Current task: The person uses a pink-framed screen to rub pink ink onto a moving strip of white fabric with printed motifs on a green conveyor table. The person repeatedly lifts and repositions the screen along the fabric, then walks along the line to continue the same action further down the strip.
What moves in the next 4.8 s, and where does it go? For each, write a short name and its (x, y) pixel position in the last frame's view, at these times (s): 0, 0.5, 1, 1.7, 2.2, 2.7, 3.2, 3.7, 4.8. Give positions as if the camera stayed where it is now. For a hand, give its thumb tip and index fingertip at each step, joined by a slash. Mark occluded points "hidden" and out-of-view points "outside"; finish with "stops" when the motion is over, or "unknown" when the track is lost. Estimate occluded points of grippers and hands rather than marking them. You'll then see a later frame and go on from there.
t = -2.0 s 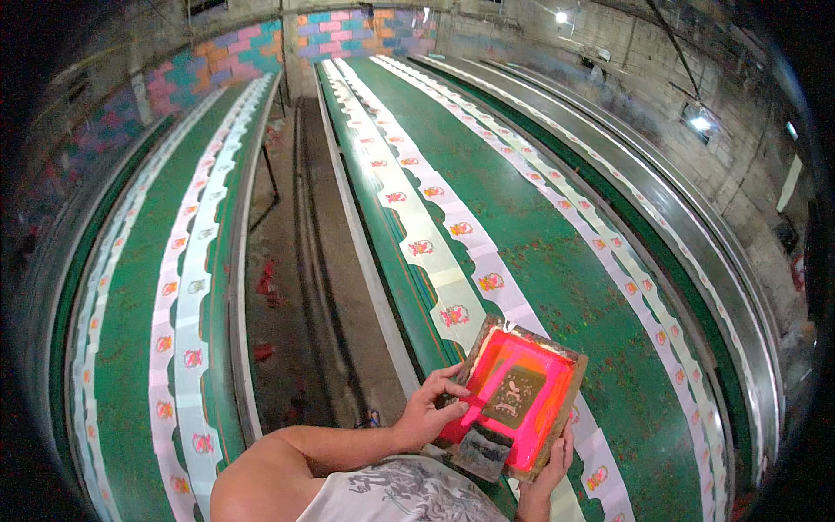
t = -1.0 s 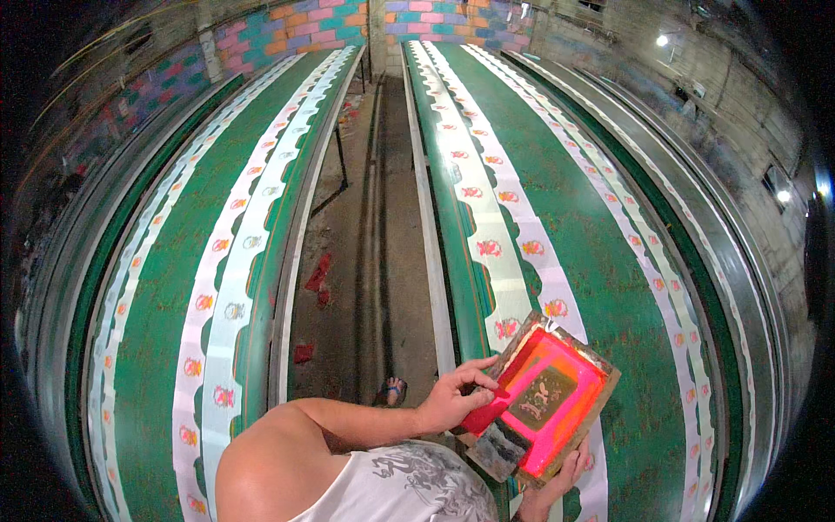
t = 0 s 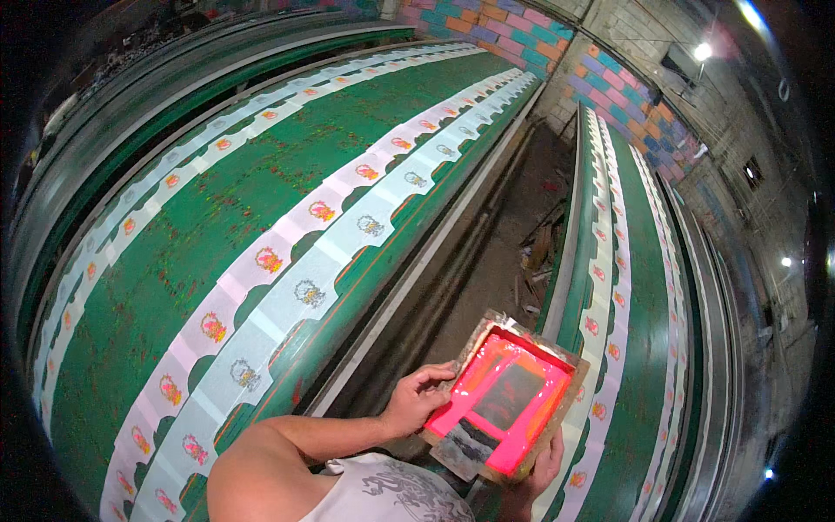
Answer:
wooden printing screen with pink ink: (504, 398) (549, 409) (583, 428) (542, 452) (522, 466) (485, 488) (423, 499) (361, 490) (308, 403)
small dark gray squeegee: (465, 449) (506, 451) (542, 448) (521, 425) (516, 424) (489, 440) (444, 450) (405, 459) (353, 434)
left hand: (448, 398)/(453, 378) (499, 401)/(509, 382) (553, 405)/(572, 384) (554, 411)/(563, 420) (555, 428)/(558, 445) (537, 458)/(538, 481) (486, 487)/(485, 508) (426, 512)/outside (306, 447)/(284, 443)
right hand: (549, 446)/(552, 420) (578, 458)/(584, 435) (582, 479)/(582, 469) (508, 475)/(509, 487) (487, 468)/(480, 484) (434, 477)/(429, 496) (374, 469)/(367, 488) (335, 449)/(323, 461) (352, 370)/(337, 355)

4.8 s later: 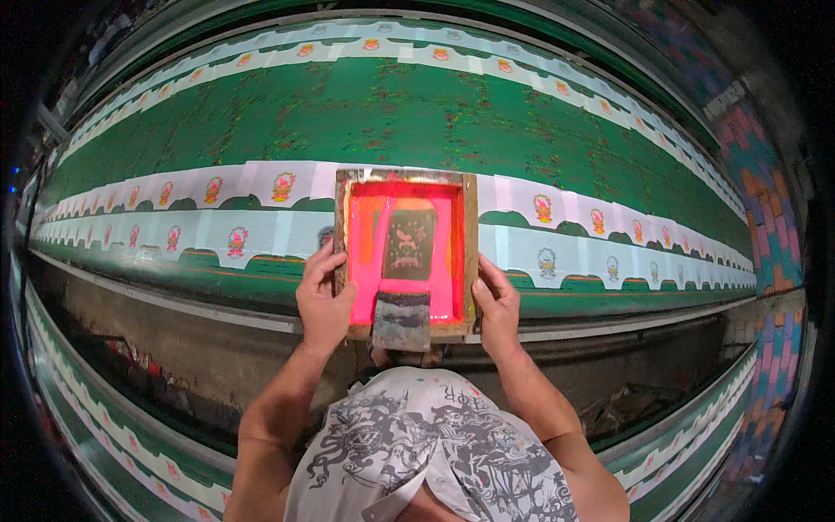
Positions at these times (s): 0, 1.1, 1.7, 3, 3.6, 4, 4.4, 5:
wooden printing screen with pink ink: (407, 254) (441, 254) stops
small dark gray squeegee: (402, 321) (436, 301) (437, 304) (444, 272) (443, 249) (447, 286) (442, 244) (443, 302)
left hand: (353, 280)/(343, 254) (399, 269)/(401, 258) (398, 275)/(399, 267) (401, 270)/(395, 254) (401, 264)/(393, 244) stops
right hand: (475, 280)/(477, 255) (490, 274)/(490, 257) (489, 289)/(490, 271) (460, 289)/(445, 278) (454, 261)/(444, 242) (460, 295)/(445, 281) (454, 258)/(439, 238) (446, 322)/(436, 301)

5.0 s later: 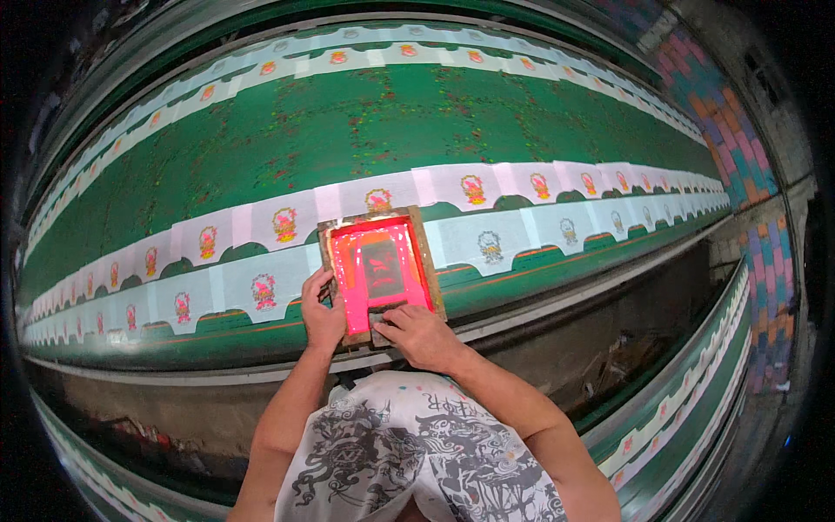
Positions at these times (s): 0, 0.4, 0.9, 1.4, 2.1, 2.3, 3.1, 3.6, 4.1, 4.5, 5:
wooden printing screen with pink ink: (381, 273) (371, 273) (360, 272) (376, 272) (437, 259) (474, 254) (479, 256) stops
small dark gray squeegee: (388, 326) (390, 323) (390, 323) (390, 323) (456, 309) (495, 300) (508, 292) (503, 260) (499, 256) (496, 241) (499, 260)
left hand: (340, 291)/(330, 271) (325, 292)/(316, 277) (314, 289)/(307, 275) (336, 304)/(329, 279) (397, 291)/(399, 276) (439, 285)/(441, 271) (448, 288)/(447, 276) (451, 284)/(450, 271) (448, 277)/(445, 264) (449, 277)/(444, 259) (450, 278)/(447, 258)
right hand: (398, 344)/(381, 326) (468, 330)/(468, 313) (527, 353)/(530, 340) (507, 335)/(506, 321) (498, 314)/(497, 291) (527, 300)/(526, 281) (511, 311)/(502, 299) (514, 269)/(500, 264) (500, 271)/(491, 257) (508, 252)/(488, 245) (507, 273)/(489, 257)

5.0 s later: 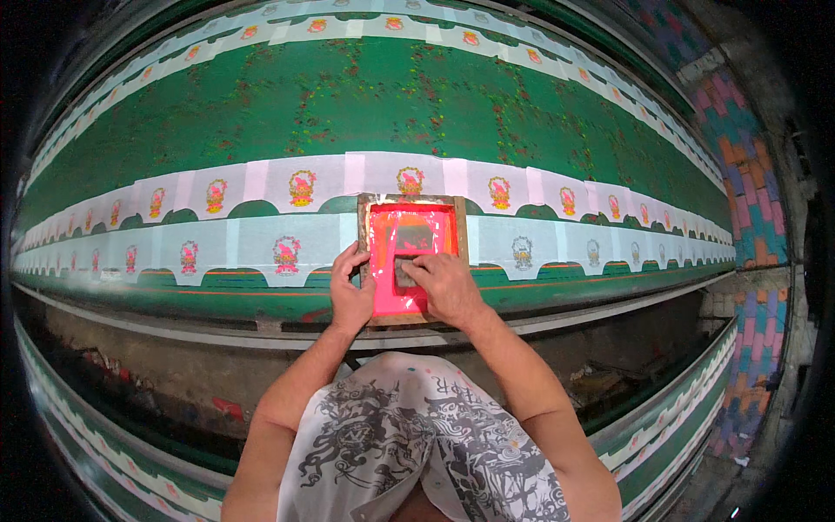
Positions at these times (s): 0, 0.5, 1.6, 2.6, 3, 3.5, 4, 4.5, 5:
wooden printing screen with pink ink: (412, 258) (412, 258) (518, 255) (512, 257) (513, 257) (514, 256) (514, 256) (524, 254) (579, 251)
small dark gray squeegee: (410, 271) (409, 312) (505, 301) (512, 230) (512, 278) (513, 235) (513, 295) (514, 303) (567, 296)
left hand: (369, 276)/(368, 255) (371, 280)/(371, 260) (472, 274)/(475, 261) (475, 278)/(479, 266) (476, 280)/(483, 266) (477, 278)/(483, 265) (478, 279)/(484, 265) (481, 275)/(486, 263) (549, 269)/(555, 260)
right hand: (427, 285)/(407, 264) (420, 334)/(409, 313) (550, 308)/(555, 292) (534, 233)/(521, 221) (530, 289)/(522, 274) (533, 239)/(520, 227) (533, 304)/(522, 289) (549, 305)/(556, 286) (600, 295)/(606, 281)

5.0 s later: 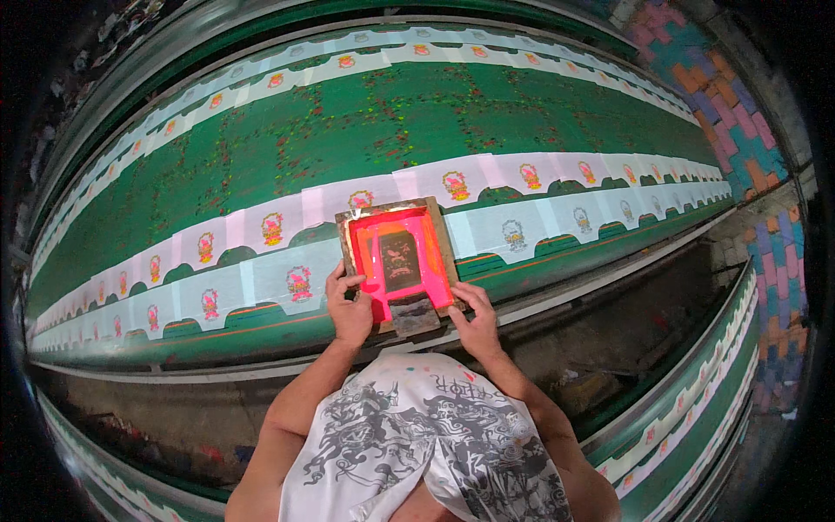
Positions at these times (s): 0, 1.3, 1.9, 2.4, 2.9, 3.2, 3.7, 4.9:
wooden printing screen with pink ink: (398, 261) (415, 264) (415, 263) (417, 263) (417, 263) (416, 262) (469, 246) (505, 244)
small dark gray squeegee: (414, 316) (410, 237) (423, 289) (411, 245) (426, 304) (427, 314) (483, 298) (520, 257)
left hand: (365, 291)/(362, 280) (380, 292)/(375, 279) (371, 285)/(371, 274) (370, 288)/(368, 274) (379, 289)/(371, 271) (382, 294)/(377, 273) (434, 277)/(434, 263) (474, 273)/(472, 256)
right hand: (450, 309)/(454, 289) (426, 237)/(407, 228) (442, 297)/(423, 288) (431, 248)/(409, 238) (442, 311)/(421, 298) (441, 332)/(426, 314) (515, 292)/(518, 271) (534, 262)/(519, 259)

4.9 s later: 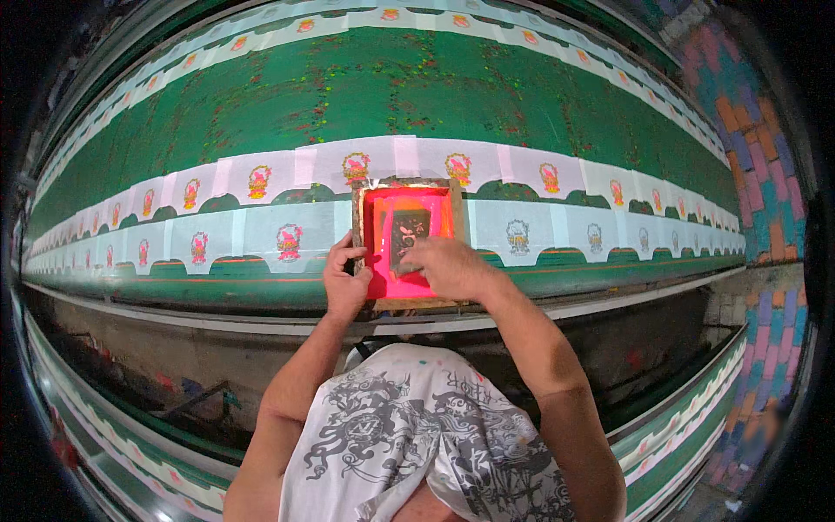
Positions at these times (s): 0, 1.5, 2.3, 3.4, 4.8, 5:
wooden printing screen with pink ink: (410, 244) (413, 242) (410, 242) (514, 243) stops
small dark gray squeegee: (407, 265) (411, 215) (404, 300) (518, 292) (519, 240) (517, 220)
left hand: (365, 268)/(364, 250) (368, 263)/(362, 244) (369, 267)/(367, 245) (466, 265)/(466, 252) (473, 272)/(476, 257) (472, 268)/(476, 251)
right hand: (424, 275)/(406, 267) (426, 221)/(410, 206) (417, 317)/(414, 290) (530, 317)/(533, 296) (537, 249)/(521, 237) (532, 228)/(517, 211)

